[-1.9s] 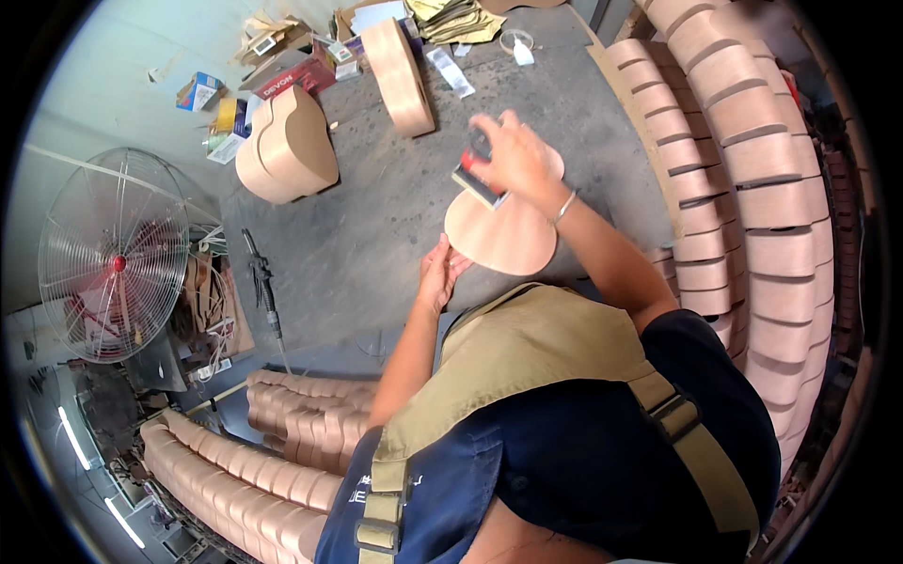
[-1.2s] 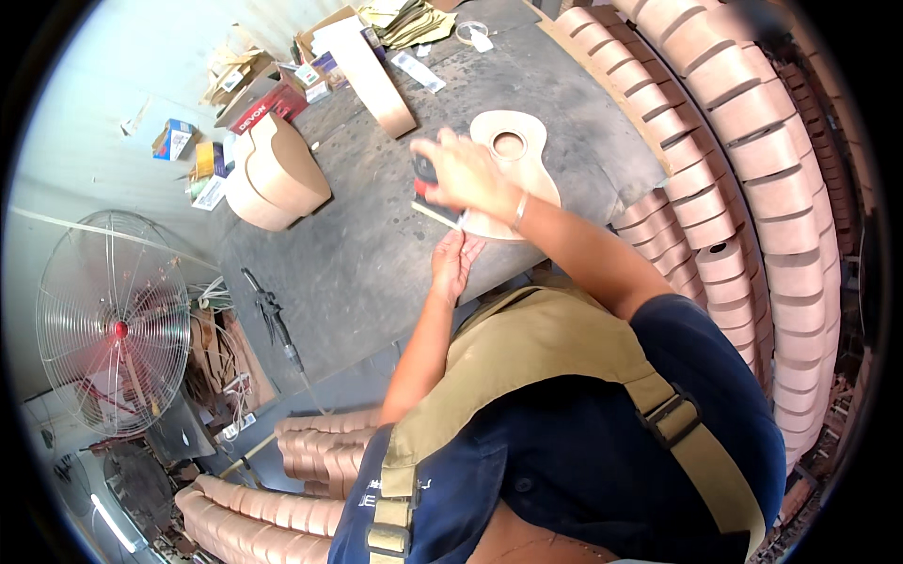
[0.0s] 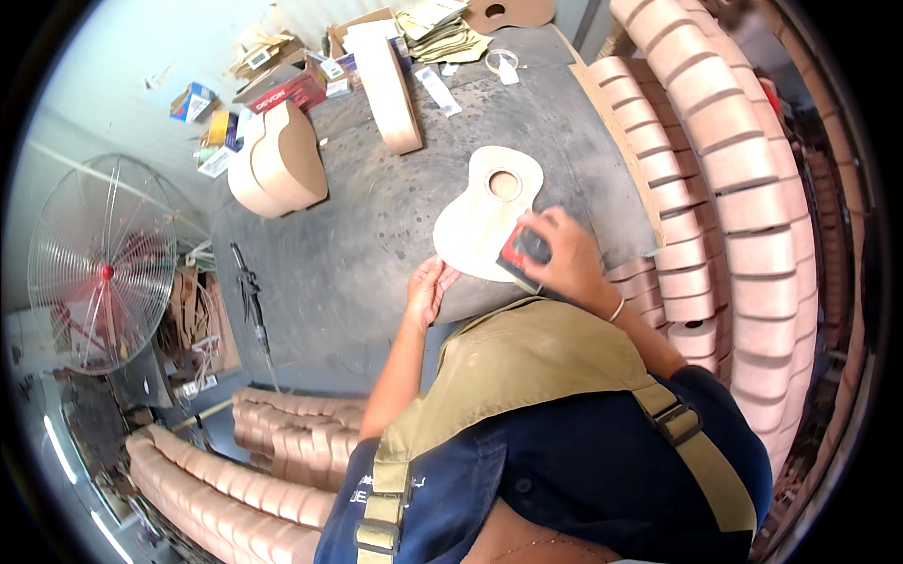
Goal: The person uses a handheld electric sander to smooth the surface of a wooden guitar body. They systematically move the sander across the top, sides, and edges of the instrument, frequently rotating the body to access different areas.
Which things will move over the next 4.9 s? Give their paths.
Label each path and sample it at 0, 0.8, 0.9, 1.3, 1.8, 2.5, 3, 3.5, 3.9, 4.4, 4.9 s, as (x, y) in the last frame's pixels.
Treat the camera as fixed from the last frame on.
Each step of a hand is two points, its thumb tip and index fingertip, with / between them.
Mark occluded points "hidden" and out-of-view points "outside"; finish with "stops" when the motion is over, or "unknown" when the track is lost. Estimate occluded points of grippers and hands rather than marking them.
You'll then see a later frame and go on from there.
wooden guitar body: (487, 219) (467, 221) (492, 227) (500, 221) (488, 226) (463, 227) (463, 229) (540, 224) (516, 222) (493, 222) (530, 219)
red and black electric sander: (526, 255) (605, 197) (612, 197) (594, 193) (570, 187) (562, 197) (573, 211) (629, 207) (594, 212) (567, 217) (638, 264)
left hand: (436, 257)/(448, 252) (466, 241)/(397, 194) (484, 244)/(437, 185) (508, 250)/(466, 201) (497, 257)/(463, 203) (467, 262)/(428, 208) (448, 265)/(409, 214) (532, 255)/(517, 196) (535, 245)/(520, 198) (528, 242)/(512, 194) (494, 261)/(477, 215)
right hand: (528, 256)/(524, 219) (611, 193)/(624, 159) (621, 196)/(632, 162) (607, 192)/(597, 143) (576, 191)/(552, 147) (573, 202)/(555, 153) (586, 218)/(584, 173) (638, 201)/(643, 160) (599, 211)/(592, 159) (562, 215)/(551, 160) (647, 259)/(659, 231)

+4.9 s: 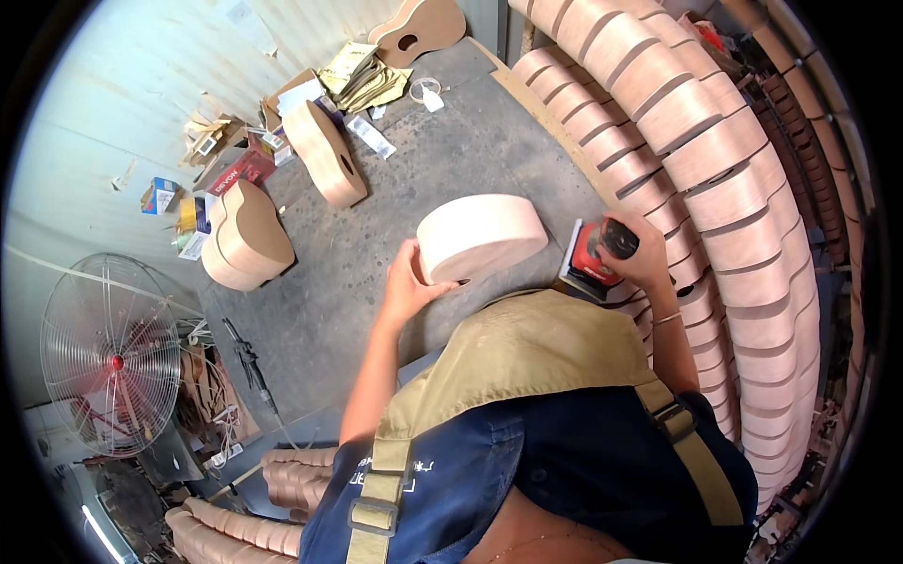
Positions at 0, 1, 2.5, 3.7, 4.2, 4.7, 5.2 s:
wooden guitar body: (480, 238) (452, 252) (429, 268) (426, 272) (407, 285) (415, 274) (416, 277)
red and black electric sander: (597, 254) (513, 234) (485, 243) (513, 232) (504, 246) (476, 245) (508, 255)
left hand: (455, 287)/(429, 248) (459, 275)/(426, 231) (443, 294)/(399, 257) (422, 307)/(375, 275) (389, 319)/(349, 294) (422, 301)/(381, 267) (404, 309)/(368, 273)
right hand: (605, 246)/(609, 215) (517, 231)/(497, 196) (488, 243)/(464, 211) (524, 240)/(506, 202) (516, 262)/(512, 219) (489, 257)/(470, 213) (514, 257)/(525, 221)

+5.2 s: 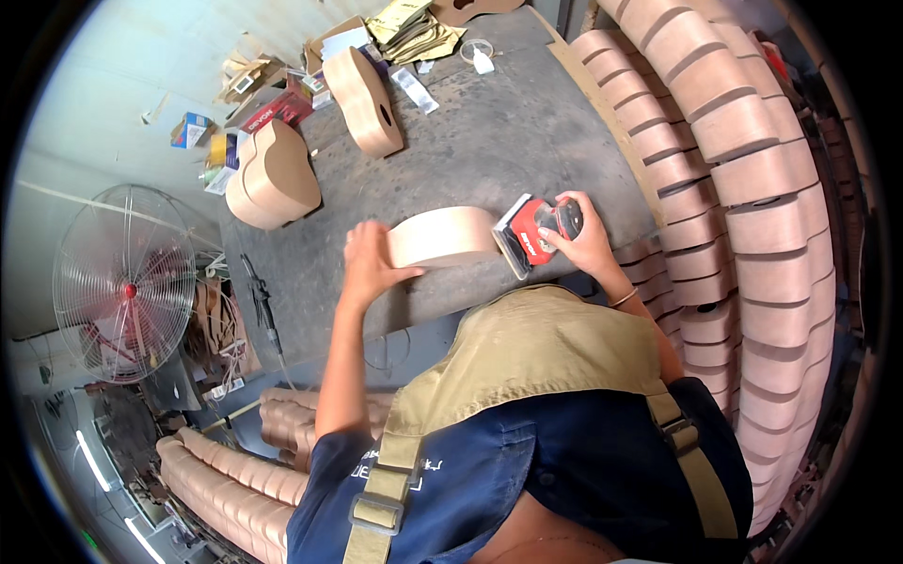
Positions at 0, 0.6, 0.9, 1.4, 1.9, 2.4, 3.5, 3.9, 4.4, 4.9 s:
wooden guitar body: (439, 238) (494, 216) (484, 197) (489, 198) (492, 186) (495, 184) (494, 190) (494, 189) (485, 223) (452, 222)
red and black electric sander: (536, 231) (620, 243) (590, 196) (494, 157) (498, 125) (502, 115) (500, 136) (498, 135) (551, 134) (520, 180)
left hand: (422, 269)/(390, 229) (467, 227)/(466, 169) (480, 230)/(445, 194) (502, 236)/(504, 205) (506, 225)/(504, 208) (501, 225)/(502, 216) (492, 239)/(496, 221) (492, 238)/(496, 220) (512, 192)/(468, 155) (495, 234)/(473, 191)
right hand: (542, 234)/(559, 199) (623, 251)/(655, 222) (593, 206)/(624, 163) (505, 173)/(484, 116) (508, 148)/(483, 96) (495, 125)/(472, 80) (492, 126)/(474, 103) (497, 125)/(477, 108) (561, 122)/(551, 88) (543, 188)/(497, 128)

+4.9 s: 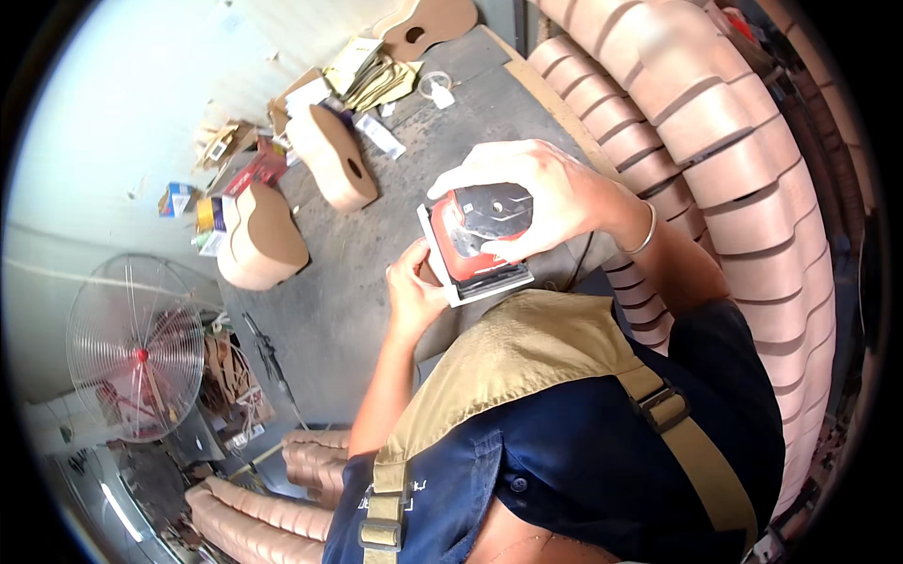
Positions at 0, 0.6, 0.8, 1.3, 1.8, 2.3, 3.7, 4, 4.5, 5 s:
wooden guitar body: (429, 272) (397, 303) (389, 313) (363, 327) (351, 342) (355, 342) (368, 337) (365, 339) (355, 350) (357, 354)
red and black electric sander: (478, 237) (428, 272) (444, 267) (394, 314) (362, 331) (363, 337) (371, 324) (364, 330) (373, 338) (416, 303)
left hand: (471, 279)/(446, 238) (406, 330)/(378, 294) (397, 340)/(366, 305) (387, 343)/(340, 319) (378, 354)/(330, 334) (378, 357)/(337, 332) (386, 356)/(341, 331) (387, 358)/(340, 333) (376, 366)/(326, 347) (368, 377)/(330, 354)
right hand: (503, 239)/(450, 190) (454, 274)/(401, 238) (467, 271)/(430, 226) (420, 312)/(374, 294) (383, 336)/(338, 319) (377, 344)/(335, 329) (390, 323)/(341, 318) (382, 336)/(337, 322) (392, 340)/(340, 328) (423, 296)/(400, 263)

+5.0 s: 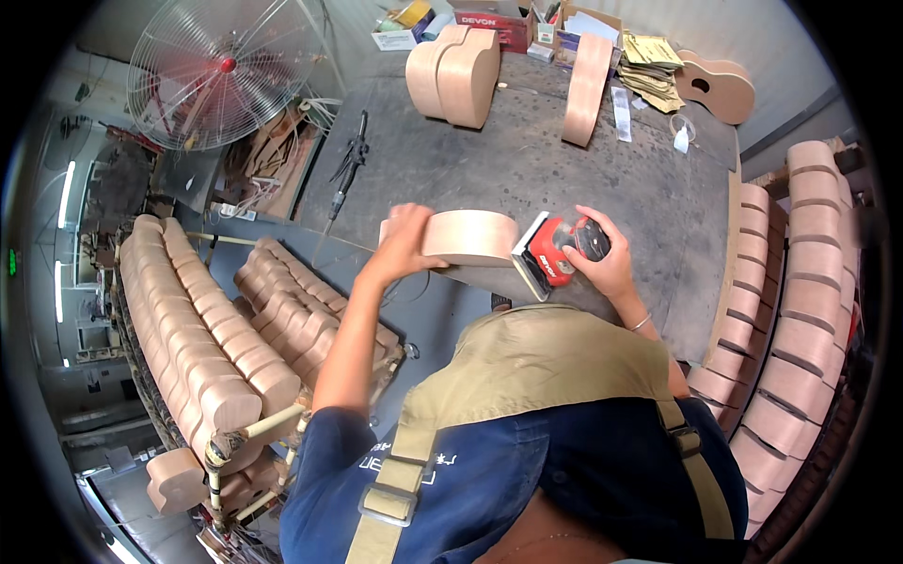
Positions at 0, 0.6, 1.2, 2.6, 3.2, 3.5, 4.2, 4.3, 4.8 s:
wooden guitar body: (457, 237) (556, 221) (585, 246) (575, 259) (592, 237) (577, 248) (571, 248) (599, 239) (586, 238)
red and black electric sander: (559, 250) (663, 274) (620, 199) (607, 217) (645, 174) (613, 203) (672, 238) (693, 256) (698, 289)
left hand: (443, 264)/(435, 215) (524, 239)/(516, 187) (593, 271)/(566, 238) (594, 279)/(561, 202) (591, 278)/(549, 203) (582, 275)/(545, 205) (600, 234)/(589, 198) (615, 237)/(608, 190) (525, 255)/(518, 216)
right hand: (570, 250)/(580, 211) (672, 273)/(705, 246) (614, 217)/(634, 170) (599, 213)/(613, 168) (638, 183)/(650, 139) (612, 204)/(612, 159) (682, 235)/(692, 207) (701, 260)/(716, 231) (707, 295)/(731, 272)

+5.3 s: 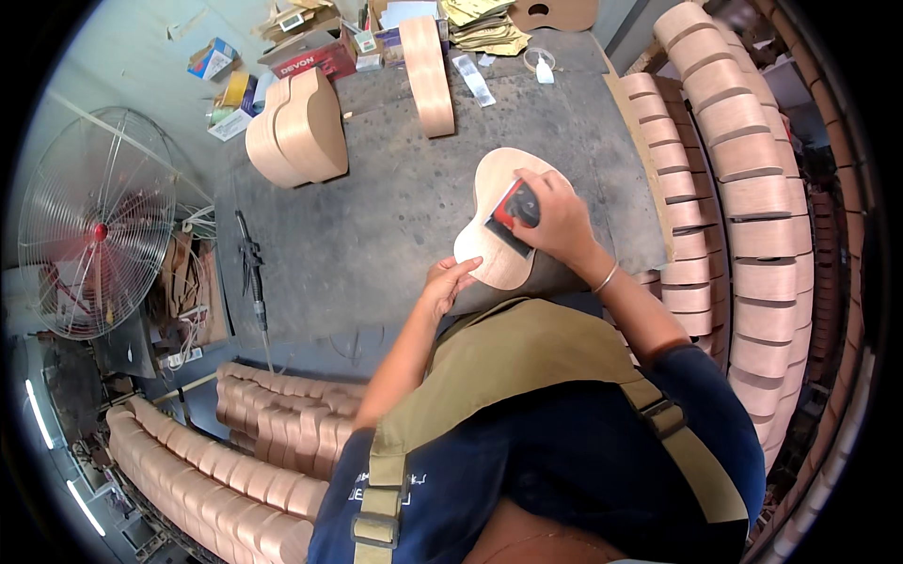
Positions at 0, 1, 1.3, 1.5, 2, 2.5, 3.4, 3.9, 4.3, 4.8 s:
wooden guitar body: (498, 226) (517, 226) (508, 232) (522, 221) (515, 218) (509, 229) (517, 220) (513, 223) (518, 210) (521, 205)
red and black electric sander: (518, 211) (507, 140) (509, 187) (570, 160) (588, 200) (497, 201) (473, 181) (517, 208) (509, 269) (615, 227)
left hand: (478, 259)/(475, 258) (480, 257)/(481, 258) (475, 257)/(477, 259) (473, 252)/(475, 259) (463, 245)/(469, 252) (455, 247)/(470, 246) (459, 251)/(469, 245) (460, 253)/(471, 249) (453, 254)/(467, 254) (487, 229)/(469, 224)
right hand: (514, 217)/(519, 176) (499, 132)/(503, 101) (507, 187)/(505, 150) (569, 152)/(579, 121) (590, 193)/(607, 172) (495, 202)/(502, 170) (463, 177)/(468, 147) (512, 206)/(523, 176) (509, 289)/(505, 249) (620, 222)/(636, 195)

